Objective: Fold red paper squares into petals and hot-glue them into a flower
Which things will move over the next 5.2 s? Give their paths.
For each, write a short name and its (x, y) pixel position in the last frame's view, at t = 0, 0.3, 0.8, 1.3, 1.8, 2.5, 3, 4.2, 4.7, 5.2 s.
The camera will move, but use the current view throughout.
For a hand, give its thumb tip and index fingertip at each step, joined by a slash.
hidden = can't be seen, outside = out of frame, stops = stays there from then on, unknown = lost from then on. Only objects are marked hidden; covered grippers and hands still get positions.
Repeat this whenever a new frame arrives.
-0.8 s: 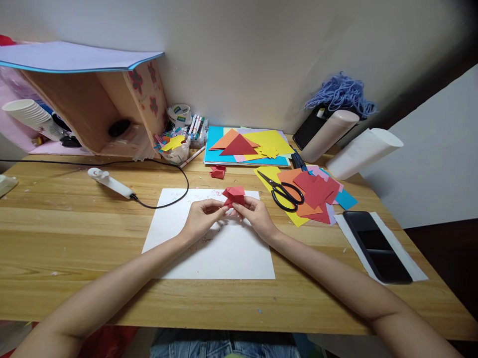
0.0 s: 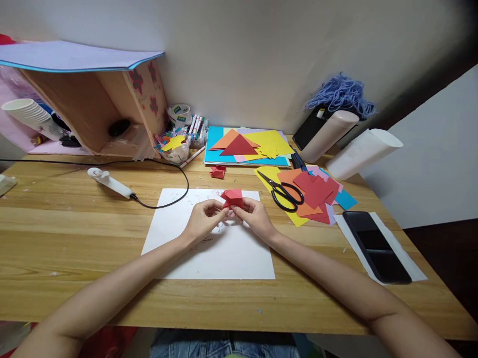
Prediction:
folded red paper petal: (232, 199) (230, 199) (227, 201) (225, 202) (220, 203) (82, 227) (91, 222) (90, 227) stops
white hot glue gun: (108, 181) (108, 181) (108, 181) (108, 181) (108, 181) (96, 188) (100, 196) (104, 206) (106, 205) (103, 195)
left hand: (228, 209)/(227, 213) (226, 208)/(229, 213) (227, 208)/(226, 214) (227, 207)/(225, 214) (215, 198)/(216, 193) (71, 220)/(79, 219) (78, 219)/(83, 217) (80, 222)/(85, 219) (77, 222)/(83, 218) (75, 221)/(80, 219)
right hand: (233, 207)/(229, 205) (233, 207)/(229, 209) (231, 209)/(232, 220) (234, 205)/(229, 216) (229, 207)/(226, 219) (116, 200)/(128, 188) (112, 206)/(121, 208) (112, 214)/(125, 218) (113, 212)/(123, 218) unknown

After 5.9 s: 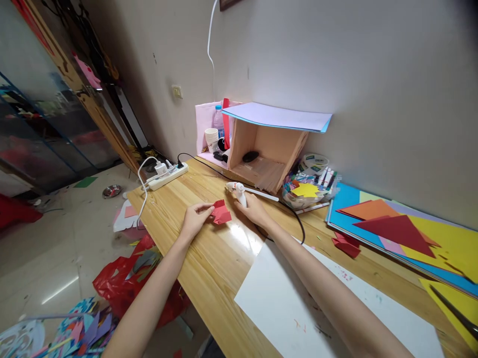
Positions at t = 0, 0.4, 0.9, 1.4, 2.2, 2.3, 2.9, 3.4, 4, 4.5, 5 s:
folded red paper petal: (220, 212) (225, 213) (228, 218) (227, 220) (229, 227) (229, 226) (229, 229) (230, 232) (230, 235) (227, 228) (231, 227)
left hand: (217, 208)/(215, 206) (219, 209)/(218, 205) (222, 212)/(222, 212) (226, 217)/(223, 209) (229, 225)/(226, 213) (229, 223)/(226, 213) (230, 225)/(227, 215) (231, 228)/(229, 216) (233, 230)/(233, 216) (230, 225)/(228, 214) (230, 228)/(229, 216)
right hand: (237, 203)/(237, 200) (235, 222)/(232, 229) (233, 225)/(230, 229) (232, 227)/(230, 232) (234, 222)/(231, 225) (234, 222)/(232, 225) (233, 225)/(232, 227) (234, 224)/(234, 228) (233, 227)/(233, 229) (239, 223)/(237, 225) (237, 224)/(234, 228)

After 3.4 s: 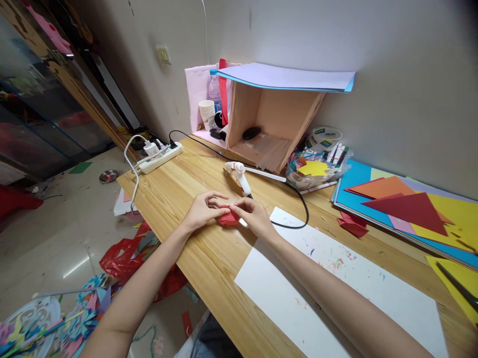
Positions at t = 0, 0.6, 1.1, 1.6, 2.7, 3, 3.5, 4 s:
folded red paper petal: (228, 216) (228, 218) (225, 211) (229, 210) (228, 212) (221, 213) (209, 199) (208, 199)
white hot glue gun: (239, 176) (239, 176) (239, 176) (239, 176) (239, 176) (239, 176) (236, 174) (244, 193)
left hand: (229, 211)/(227, 199) (231, 214)/(231, 199) (228, 208)/(226, 196) (228, 211)/(227, 199) (224, 207)/(226, 200) (226, 205)/(225, 205) (207, 193)/(207, 193) (207, 194)/(206, 193)
right hand: (232, 207)/(232, 211) (231, 210)/(232, 212) (238, 205)/(235, 208) (235, 207)/(233, 211) (239, 205)/(237, 207) (235, 205)/(231, 205) (236, 184)/(236, 183) (240, 203)/(241, 215)

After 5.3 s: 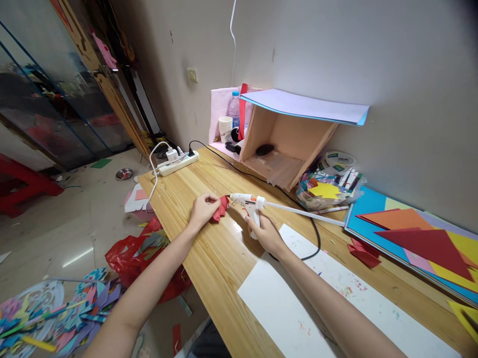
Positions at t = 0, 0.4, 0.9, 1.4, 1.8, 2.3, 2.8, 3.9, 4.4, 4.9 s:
folded red paper petal: (220, 208) (220, 207) (219, 205) (217, 203) (219, 201) (223, 204) (228, 209) (234, 212) stops
white hot glue gun: (252, 208) (252, 208) (252, 209) (251, 208) (252, 184) (247, 185) stops
left hand: (219, 203)/(219, 202) (218, 202)/(218, 201) (217, 200)/(216, 200) (219, 198)/(218, 198) (220, 195)/(217, 195) (226, 198)/(223, 197) (230, 202)/(229, 202) (234, 210)/(235, 209) (232, 208)/(234, 208) (233, 206)/(232, 208)
right hand: (247, 217)/(247, 225) (247, 217)/(248, 226) (247, 217)/(245, 223) (247, 218)/(245, 220) (248, 195)/(246, 193) (251, 202)/(251, 197) (244, 206)/(239, 205) (245, 212)/(238, 207) (245, 213)/(237, 208) (242, 211)/(240, 204)

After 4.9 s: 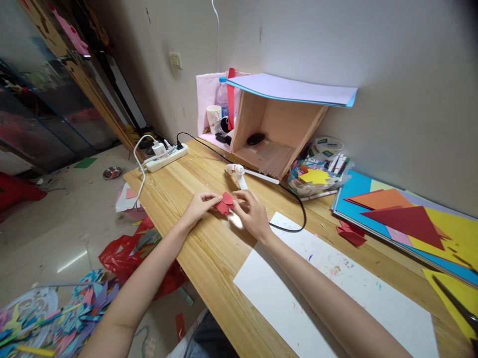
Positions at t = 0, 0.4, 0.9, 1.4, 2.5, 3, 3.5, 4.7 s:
right hand: (234, 203)/(232, 196) (227, 204)/(231, 208) stops

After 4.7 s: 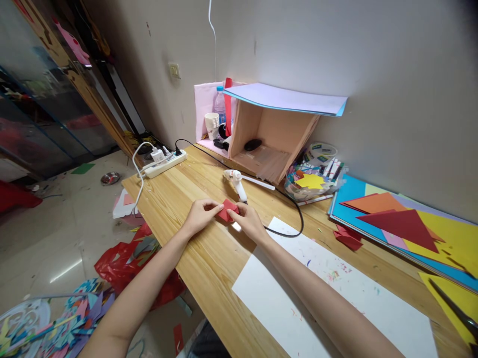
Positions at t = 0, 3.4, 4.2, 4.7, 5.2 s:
folded red paper petal: (228, 211) hidden (402, 268) stops
white hot glue gun: (235, 183) (235, 183) (235, 183) (235, 182) (245, 197)
folded red paper petal: (348, 238) (348, 238) (273, 231) (210, 201) (210, 205)
left hand: (224, 207)/(224, 210) outside (285, 228)/(282, 225) (210, 197)/(209, 198) (207, 198)/(207, 200)
right hand: (229, 211)/(228, 214) (383, 256)/(383, 249) (303, 265)/(300, 255) (229, 194)/(235, 187) (240, 202)/(238, 208)

